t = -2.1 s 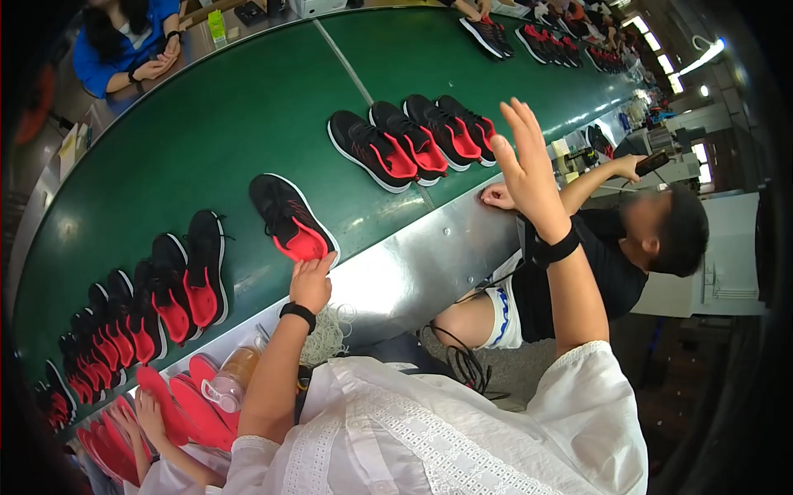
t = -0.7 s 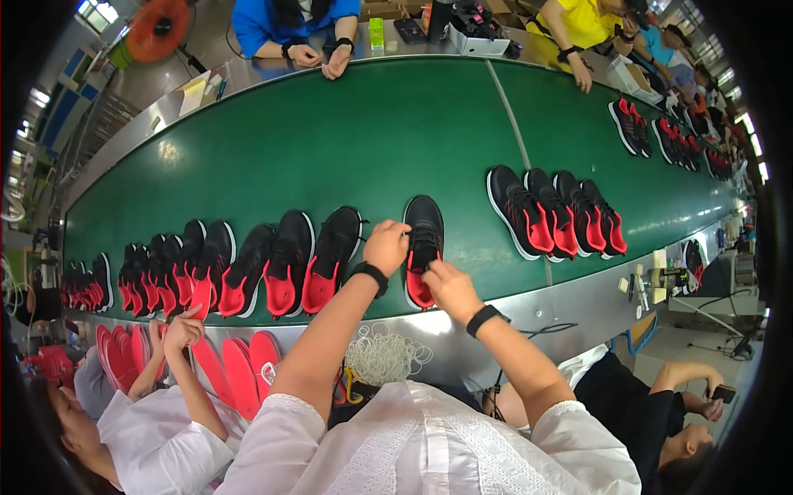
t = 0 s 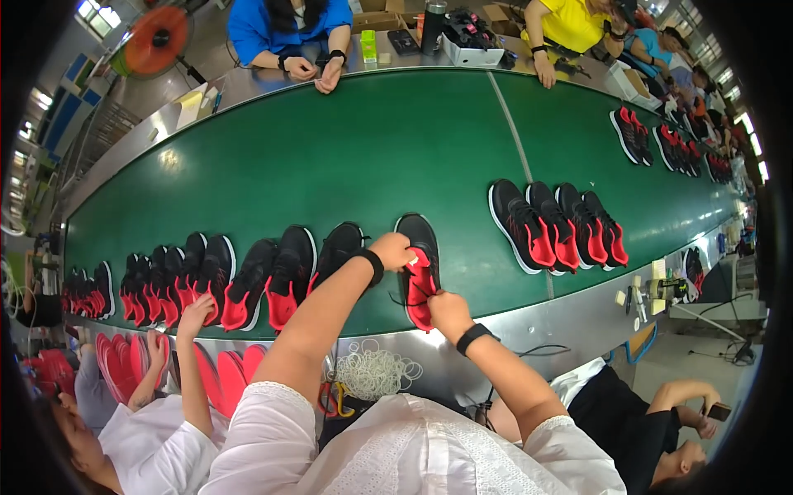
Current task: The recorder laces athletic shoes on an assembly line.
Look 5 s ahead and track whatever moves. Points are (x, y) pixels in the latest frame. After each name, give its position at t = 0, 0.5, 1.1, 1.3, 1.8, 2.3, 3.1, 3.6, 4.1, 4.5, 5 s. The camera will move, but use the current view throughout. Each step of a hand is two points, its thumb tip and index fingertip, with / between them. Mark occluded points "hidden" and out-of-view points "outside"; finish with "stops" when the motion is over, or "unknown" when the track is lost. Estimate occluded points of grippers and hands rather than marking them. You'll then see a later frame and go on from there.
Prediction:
black sneaker with red lining: (418, 270) (410, 260) (416, 253) stops
black sneaker with red lining: (337, 251) (337, 251) (336, 270) (348, 279) (331, 285) (322, 286) (305, 286) (262, 302) (232, 302) (201, 309) (177, 316)
left hand: (411, 257)/(404, 258) (423, 303)/(423, 296) (370, 323)/(373, 316) (380, 333)/(384, 322) (362, 281)/(358, 273) (368, 282)/(364, 274) (374, 272)/(372, 262) (364, 276)/(367, 266) (376, 301)/(379, 293) (316, 323)/(304, 306) (309, 312)/(311, 310)
right hand: (433, 309)/(431, 306) (422, 324)/(424, 314) (339, 270)/(328, 242) (359, 272)/(357, 251) (376, 303)/(370, 293) (364, 298)/(367, 292) (368, 292)/(368, 286) (370, 286)/(365, 266) (369, 321)/(369, 303) (377, 287)/(374, 282) (325, 281)/(320, 270)

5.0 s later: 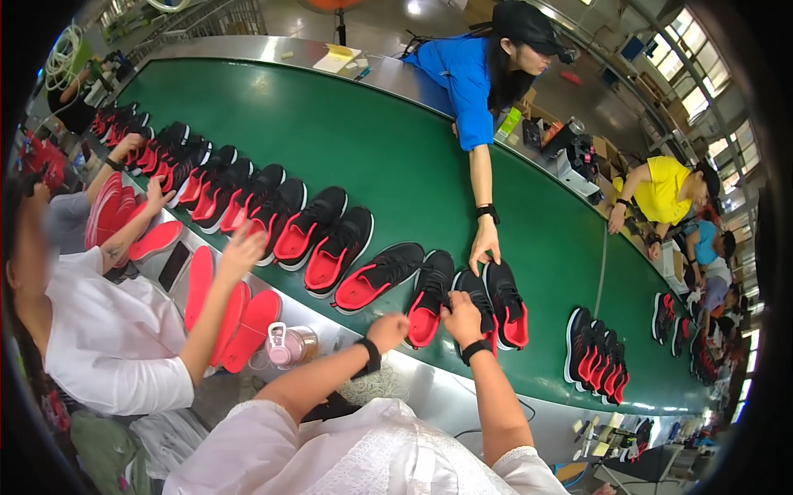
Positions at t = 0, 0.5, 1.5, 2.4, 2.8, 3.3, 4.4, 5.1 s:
black sneaker with red lining: (475, 309) (462, 156) stops
black sneaker with red lining: (378, 276) (378, 276) (387, 278) (391, 285) (393, 286) (391, 278) (395, 286) (395, 286)
left hand: (410, 327)/(411, 325) (431, 305)/(435, 292) (370, 315)/(364, 309) (394, 303)/(398, 289) (403, 280)/(406, 272) (394, 315)/(403, 308) (336, 308)/(345, 291) (333, 311)/(343, 295)
right hand: (447, 311)/(448, 299) (420, 336)/(425, 327) (418, 278)/(421, 252) (393, 332)/(395, 328) (393, 324)/(397, 321) (382, 326)/(393, 311) (285, 387)/(288, 374) (178, 304)/(187, 303)

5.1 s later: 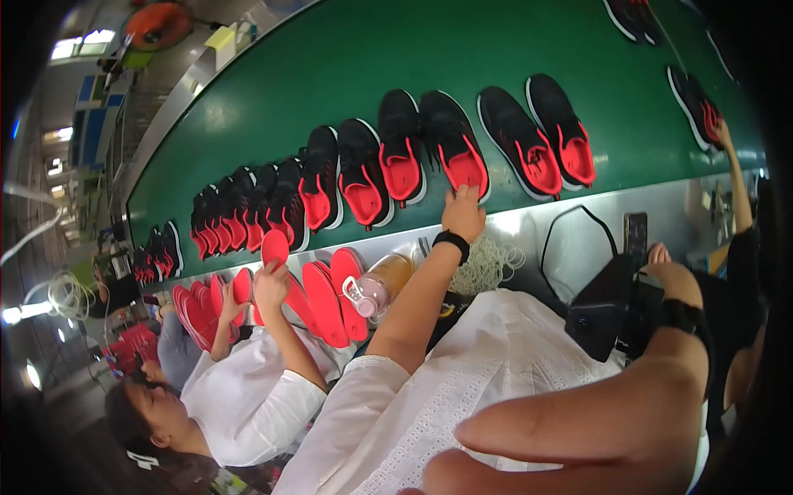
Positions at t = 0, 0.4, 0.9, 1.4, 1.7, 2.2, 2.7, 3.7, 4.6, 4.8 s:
black sneaker with red lining: (455, 145) (459, 143) (455, 145) (458, 145) (457, 146) (450, 140) (454, 149) (426, 150) stops
left hand: (482, 210)/(480, 188) (479, 215)/(470, 190) (459, 204)/(458, 192) (463, 160)/(454, 142) (448, 134)/(443, 128) (445, 180)/(436, 162) (415, 187)/(417, 182) (433, 162)/(434, 159) (360, 177)/(361, 172) (368, 153)/(371, 153)
right hand: (395, 436)/(412, 431) (447, 157)/(444, 152) (457, 143)/(456, 135) (477, 182)/(477, 174) (471, 182)/(471, 176) (473, 170)/(466, 159) (432, 138)/(433, 136) (414, 183)/(412, 170) (382, 176)/(383, 168) (393, 175)/(398, 168)

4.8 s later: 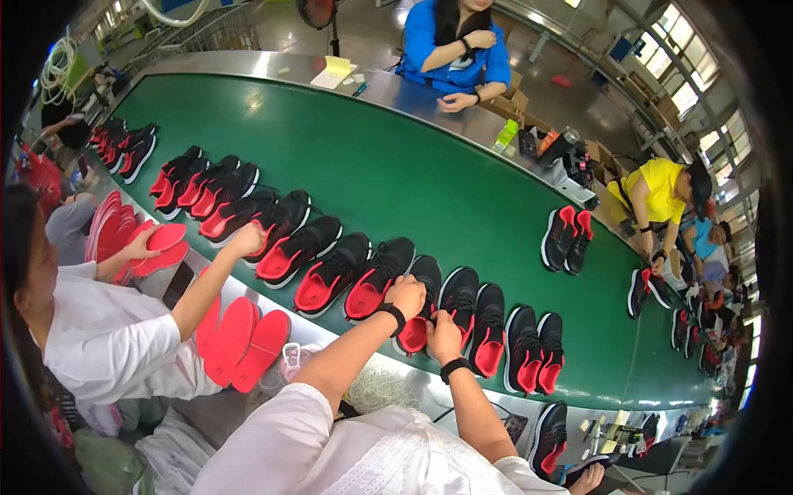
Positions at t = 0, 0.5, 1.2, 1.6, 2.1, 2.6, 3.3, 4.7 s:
black sneaker with red lining: (332, 275) (332, 275) (332, 275) (332, 275) (332, 275) (332, 275) (332, 275) (347, 282)
left hand: (420, 292)/(419, 292) (413, 324)/(419, 313) (414, 328)/(420, 323) (383, 341)/(381, 329) (392, 342)/(388, 334) (373, 280)/(374, 279) (386, 281)/(385, 273) (339, 320)/(342, 316)
right hand: (428, 321)/(435, 319) (409, 333)/(414, 329) (402, 339)/(404, 333) (366, 292)/(374, 273) (368, 283)/(373, 273) (385, 308)/(386, 300) (378, 319)/(378, 317) (370, 317)/(379, 309)

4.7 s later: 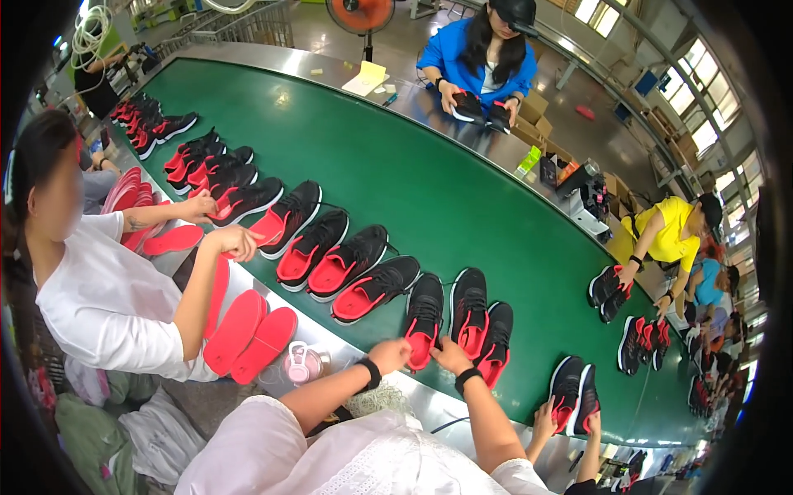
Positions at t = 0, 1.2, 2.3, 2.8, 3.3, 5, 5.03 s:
left hand: (408, 353)/(409, 350) (400, 331)/(408, 314) (376, 320)/(384, 330) (385, 307)/(380, 310) (376, 320)/(371, 311) (358, 318)/(364, 307) (349, 314)/(353, 300)
right hand: (433, 349)/(440, 341) (406, 344)/(410, 344) (378, 361)/(376, 358) (395, 337)/(402, 336) (380, 318)/(368, 315) (360, 332)/(367, 329) (361, 320)/(368, 316)

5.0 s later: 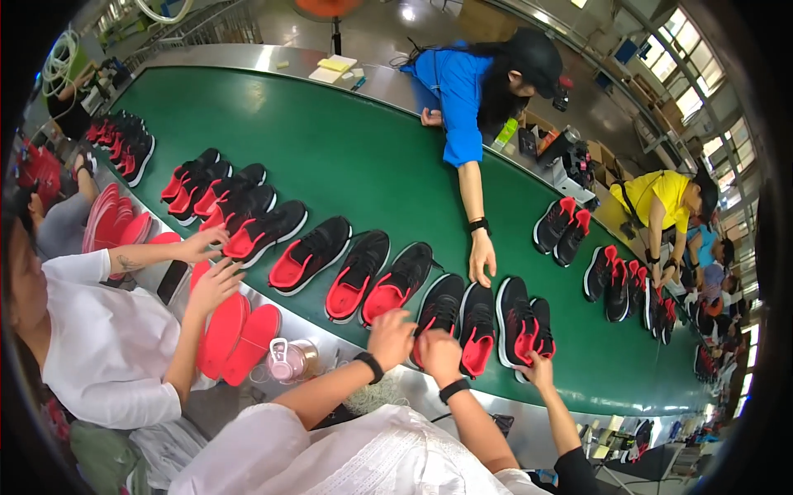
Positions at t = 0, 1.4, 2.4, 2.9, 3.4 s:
black sneaker with red lining: (437, 317) (377, 133) stops
black sneaker with red lining: (357, 275) (357, 275) (363, 274) (364, 284) (371, 282)
left hand: (410, 340)/(413, 326) (408, 283)/(411, 278) (348, 315)/(339, 297) (358, 293)/(358, 293) (384, 290)/(385, 279)
right hand: (421, 342)/(426, 336) (391, 345)/(396, 343) (378, 278)/(373, 253) (369, 307)/(375, 301) (376, 330)/(379, 329)

